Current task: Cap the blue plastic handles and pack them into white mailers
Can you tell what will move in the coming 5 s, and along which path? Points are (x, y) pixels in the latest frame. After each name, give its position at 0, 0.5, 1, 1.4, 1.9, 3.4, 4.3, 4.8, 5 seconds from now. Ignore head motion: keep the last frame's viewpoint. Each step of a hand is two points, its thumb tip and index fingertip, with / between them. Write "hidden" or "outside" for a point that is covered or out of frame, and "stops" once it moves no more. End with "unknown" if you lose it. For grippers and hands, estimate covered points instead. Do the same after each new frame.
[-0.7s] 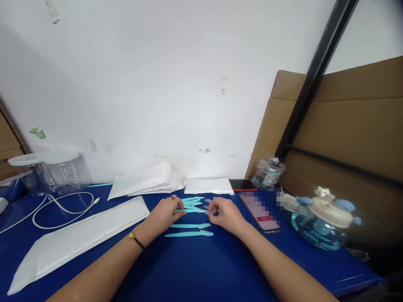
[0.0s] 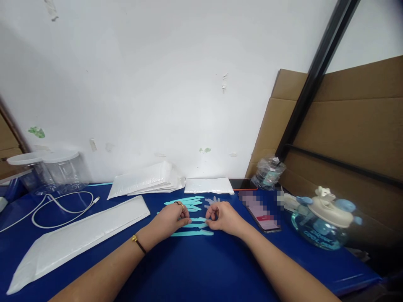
blue plastic handle: hidden (185, 211) (191, 215) (193, 220) (190, 220) hidden hidden hidden hidden
blue plastic handle: hidden hidden hidden hidden hidden (184, 205) (192, 213) stops
left hand: (192, 222)/(187, 222) (178, 211)/(177, 213) (186, 216)/(183, 218) (191, 219)/(188, 220) (183, 211)/(180, 212) (179, 205)/(178, 205) (184, 212)/(184, 215) stops
right hand: (208, 225)/(208, 222) (224, 210)/(221, 209) (213, 218)/(214, 219) (207, 219)/(208, 221) (213, 212)/(213, 214) (217, 207)/(217, 207) (220, 213)/(220, 213) (213, 210)/(212, 212) (212, 211)/(210, 212)

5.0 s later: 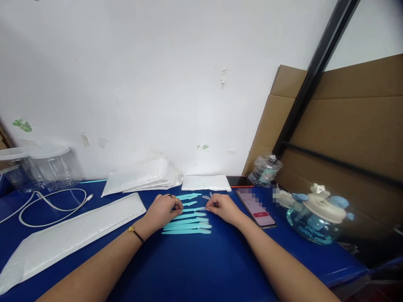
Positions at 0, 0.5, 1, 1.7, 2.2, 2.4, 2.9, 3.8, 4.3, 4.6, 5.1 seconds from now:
blue plastic handle: hidden hidden hidden hidden (184, 203) (185, 203) (185, 202) (184, 205) (187, 207) (189, 211) hidden
left hand: (181, 210)/(181, 212) (182, 207)/(181, 204) (177, 205)/(177, 207) (182, 207)/(182, 209) (175, 202)/(174, 204) (177, 201)/(174, 206) (172, 202)/(175, 204) (172, 203)/(176, 206) (175, 204)/(179, 208) (179, 208)/(181, 211) (184, 211)/(187, 203)
right hand: (209, 208)/(207, 209) (209, 201)/(206, 200) (207, 205)/(205, 205) (206, 203)/(204, 204) (213, 198)/(212, 198) (211, 204)/(209, 203) (212, 202)/(206, 196) (210, 204)/(205, 204) (204, 206)/(199, 206) (208, 205)/(203, 205) (226, 202)/(221, 202)

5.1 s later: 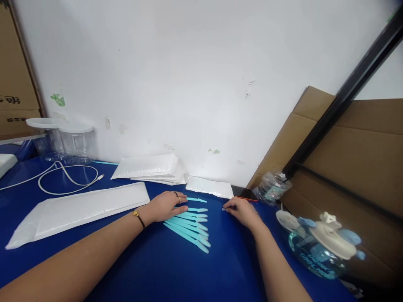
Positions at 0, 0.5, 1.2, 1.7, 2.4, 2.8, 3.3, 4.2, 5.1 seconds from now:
white bubble mailer: (82, 211) (82, 211) (82, 211) (82, 211) (82, 211) (82, 211) (82, 211) (145, 210) (210, 240)
bunch of blue plastic handles: (190, 227) (190, 227) (190, 227) (190, 227) (193, 227) (197, 236) (246, 265) (320, 251) (262, 248)
left hand: (187, 209)/(190, 203) (186, 210)/(190, 202) (188, 215)/(192, 204) (190, 218)/(194, 207) (186, 228)/(188, 224) (188, 238)/(191, 229) (213, 288)/(214, 237) (137, 168)/(160, 172) (202, 213)/(206, 205)
right hand: (228, 210)/(222, 209) (218, 202)/(214, 202) (214, 206)/(214, 207) (210, 206)/(209, 209) (193, 231)/(192, 224) (205, 241)/(199, 229) (227, 242)/(226, 252) (292, 213)/(276, 232) (218, 243)/(215, 228)

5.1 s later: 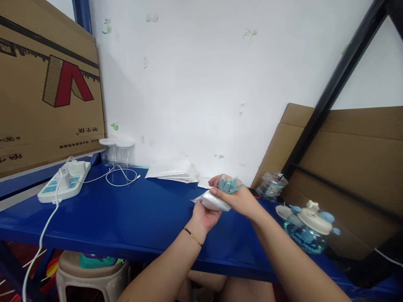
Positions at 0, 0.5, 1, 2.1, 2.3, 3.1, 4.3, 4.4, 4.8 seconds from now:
white bubble mailer: (213, 201) (213, 203) (210, 203) (216, 176) (229, 165) (221, 182) stops
white bubble mailer: (169, 169) (169, 169) (169, 169) (169, 169) (169, 169) (166, 168) (195, 191) (200, 188) (199, 188)
bunch of blue plastic handles: (228, 185) (214, 201) hidden hidden hidden hidden hidden hidden hidden
left hand: (210, 195)/(212, 189) (208, 198)/(211, 192) (191, 192)/(208, 194) (183, 192)/(191, 203) (179, 194)/(183, 199) (171, 194)/(174, 195) (201, 181)/(195, 177) (207, 181)/(199, 174) (207, 180)/(198, 174)
right hand: (213, 191)/(213, 189) (219, 198)/(218, 187) (228, 206)/(227, 206) (236, 171)/(238, 178) (244, 168)/(241, 173) (182, 169)/(180, 170) (221, 203)/(218, 199) (222, 202)/(218, 198) (228, 202)/(225, 199)

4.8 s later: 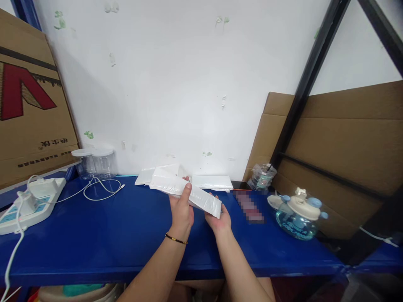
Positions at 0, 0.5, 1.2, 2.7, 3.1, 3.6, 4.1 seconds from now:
white bubble mailer: (186, 191) (164, 191) (129, 177) (139, 199) stops
bunch of blue plastic handles: hidden (213, 206) (198, 209) (193, 215) stops
blue plastic handle: hidden hidden hidden (210, 191) (205, 189) (193, 195) (197, 195)
left hand: (190, 183)/(181, 177) (167, 182)/(162, 178) (140, 174)/(133, 167) (205, 198)/(202, 192) (201, 194)/(201, 202) (186, 194)/(187, 195) (194, 206)/(192, 207)
right hand: (218, 201)/(215, 199) (220, 198)/(222, 201) (223, 196)/(220, 198) (210, 180)/(201, 186) (215, 177)/(203, 179) (211, 190)/(210, 190) (205, 208)/(207, 206)

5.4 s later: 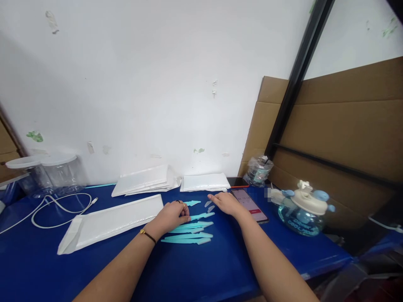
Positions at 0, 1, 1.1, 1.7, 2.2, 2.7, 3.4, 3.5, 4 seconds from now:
blue plastic handle: (198, 216) (195, 215) (195, 216) (188, 209) hidden hidden hidden hidden hidden
left hand: (191, 219)/(187, 219) (187, 219)/(184, 219) (187, 216)/(184, 219) (181, 210)/(179, 206) (190, 213)/(186, 216) (182, 210)/(179, 206) (184, 210)/(178, 213) (181, 208)/(176, 210) (189, 219)/(185, 222)
right hand: (209, 195)/(218, 208) (213, 187)/(216, 199) (209, 190)/(215, 202) (211, 190)/(218, 201) (205, 195)/(211, 207) (208, 194)/(217, 201) (206, 195)/(215, 203) (209, 193)/(217, 202) (204, 197)/(212, 208)

